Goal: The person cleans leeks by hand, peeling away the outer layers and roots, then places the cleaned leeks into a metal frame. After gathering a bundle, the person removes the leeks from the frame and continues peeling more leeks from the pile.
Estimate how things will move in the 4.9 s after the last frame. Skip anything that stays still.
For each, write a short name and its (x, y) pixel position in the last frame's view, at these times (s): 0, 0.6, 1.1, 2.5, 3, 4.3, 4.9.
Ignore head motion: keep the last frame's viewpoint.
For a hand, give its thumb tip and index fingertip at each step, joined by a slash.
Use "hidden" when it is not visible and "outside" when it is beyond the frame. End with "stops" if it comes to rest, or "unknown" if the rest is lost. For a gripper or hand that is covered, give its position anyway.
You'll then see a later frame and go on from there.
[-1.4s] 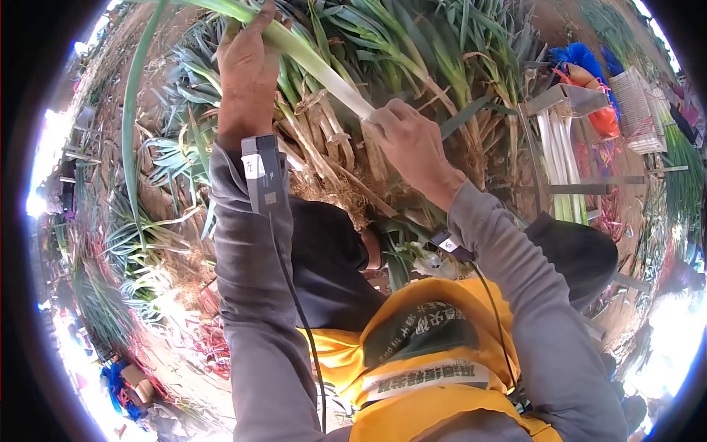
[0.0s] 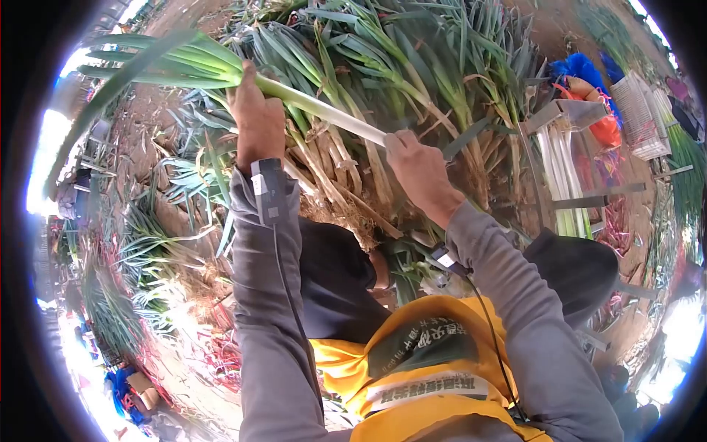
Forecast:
peeled leek with long white stalk: (289, 96) (315, 77) (343, 96) (291, 103) (295, 116) (323, 74) (253, 82)
left hand: (262, 77)/(249, 66) (282, 42)/(285, 44) (303, 29)/(331, 24) (222, 55)/(234, 50) (234, 92)/(244, 97) (265, 42)/(278, 43) (217, 67)/(219, 65)
right hand: (390, 154)/(393, 146) (383, 91)/(384, 81) (343, 70)/(342, 62) (427, 200)/(435, 175) (489, 256)/(481, 270) (423, 124)/(423, 110) (436, 184)/(444, 170)

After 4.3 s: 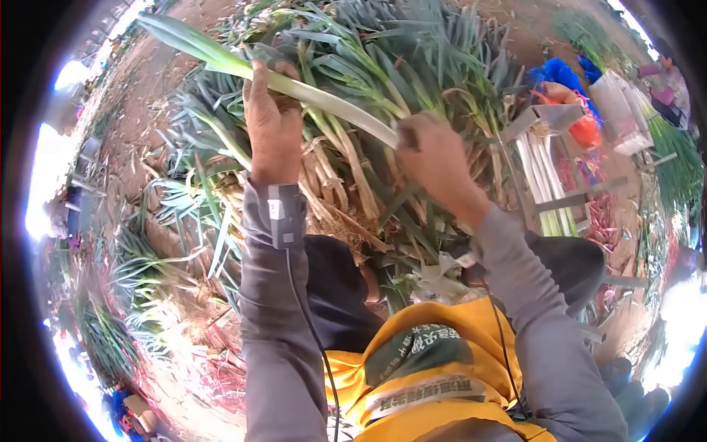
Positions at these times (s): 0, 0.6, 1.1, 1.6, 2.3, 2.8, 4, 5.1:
peeled leek with long white stalk: (309, 96) (244, 104) (240, 96) (269, 86) hidden (599, 218) (588, 206) (575, 207)
bunch of cleaned white leeks: (547, 186) (547, 186) (547, 186) (547, 186) (547, 186) (547, 186) (556, 211) (555, 205)
left hand: (256, 66)/(267, 67) (211, 89)/(212, 87) (210, 86)/(210, 84) (270, 103)/(242, 86) (446, 96)/(444, 102) (543, 162)/(541, 157) (555, 174)/(561, 168) (554, 172)/(558, 169)
right hand: (403, 140)/(402, 127) (418, 195)/(425, 181) (379, 170)/(381, 165) (379, 223)/(382, 210) unknown

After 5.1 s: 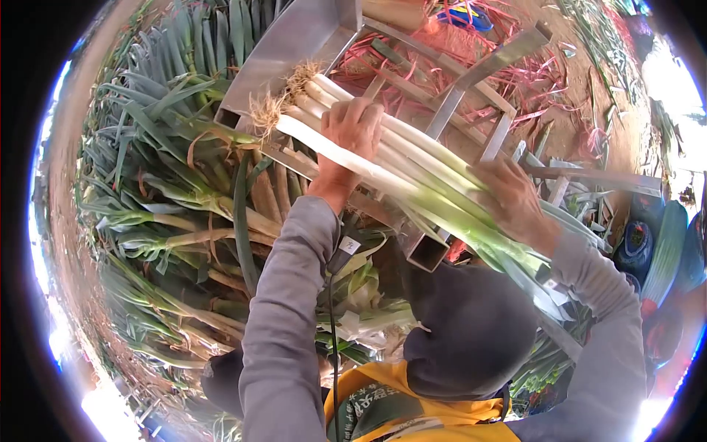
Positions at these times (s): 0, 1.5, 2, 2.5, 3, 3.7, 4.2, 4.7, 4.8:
bunch of cleaned white leeks: (414, 182) (309, 239) stops
slender unpeeled leek: hidden (167, 389) (137, 347) (164, 398) stops
leek with dry brown skin: hidden hidden (186, 411) (211, 365) outside (201, 413) (217, 390) outside outside
strip of dry leek peel: hidden hidden hidden hidden hidden outside (141, 273) hidden hidden
left hand: (377, 122)/(379, 111) (158, 431)/(154, 422) (155, 420)/(153, 410) (154, 413)/(153, 403) (164, 372)/(170, 362) (189, 350)/(195, 344) (209, 343)/(214, 337) (159, 377)/(164, 362) (153, 390)/(153, 378)
right hand: (474, 191)/(474, 170) (208, 329)/(206, 301) (170, 256)/(181, 237) (254, 316)/(249, 301) (195, 365)/(210, 355) unknown

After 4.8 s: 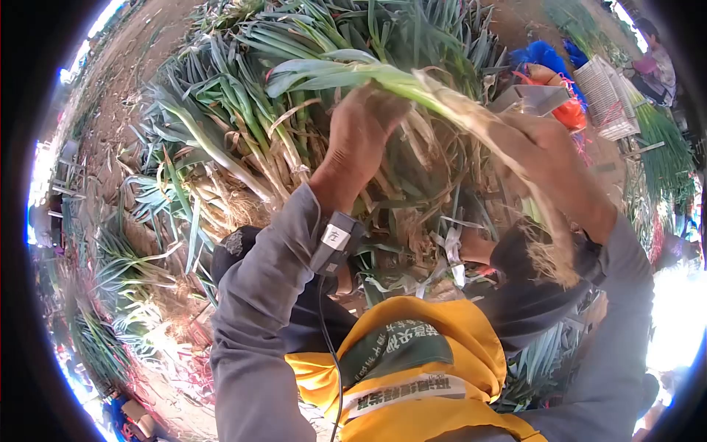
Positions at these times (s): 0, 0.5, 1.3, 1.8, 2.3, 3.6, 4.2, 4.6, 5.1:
leek with dry brown skin: (453, 105) (442, 69) (388, 81) stops
thick leek with withered outer leaves: hidden hidden (331, 132) (377, 122) (517, 98) (328, 96) (333, 115) (353, 109) (333, 112)
thin leek with stringy roots: hidden hidden hidden (366, 123) (370, 66) hidden hidden hidden hidden
left hand: (365, 79)/(385, 79) (299, 56)/(314, 51) (213, 85)/(224, 81) (357, 127)/(354, 134) (346, 101)/(351, 111) (266, 25)/(307, 17) (296, 51)/(301, 44) (312, 48)/(334, 40) (294, 46)/(304, 41)
right hand: (492, 132)/(488, 156) (444, 83)/(446, 78) (341, 150)/(352, 152) (427, 143)/(438, 157) (669, 171)/(653, 162) (345, 83)/(349, 83) (368, 143)/(373, 119) (336, 83)/(346, 68) (310, 80)/(316, 65)

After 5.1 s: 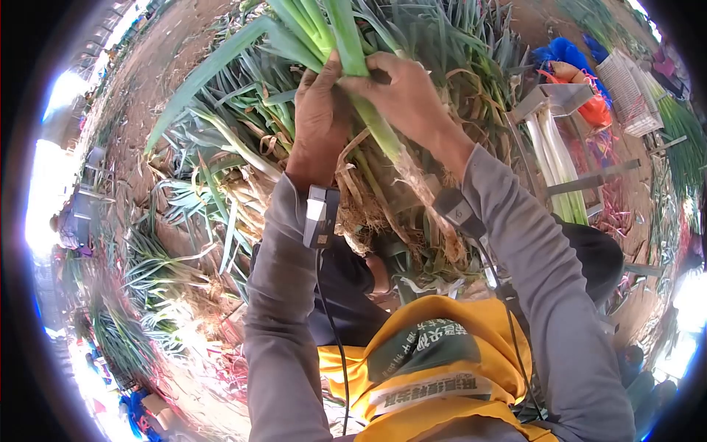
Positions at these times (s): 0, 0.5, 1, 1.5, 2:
thick leek with withered outer leaves: (370, 116) (312, 125) (340, 104) (349, 110) (356, 112)
left hand: (329, 54)/(337, 49) (265, 61)/(265, 57) (301, 63)/(308, 60) (302, 55)/(309, 49) (314, 55)/(327, 54)
right hand: (347, 87)/(351, 72) (458, 254)/(456, 242) (360, 136)/(367, 116) (372, 135)/(376, 128) (360, 114)/(369, 91)

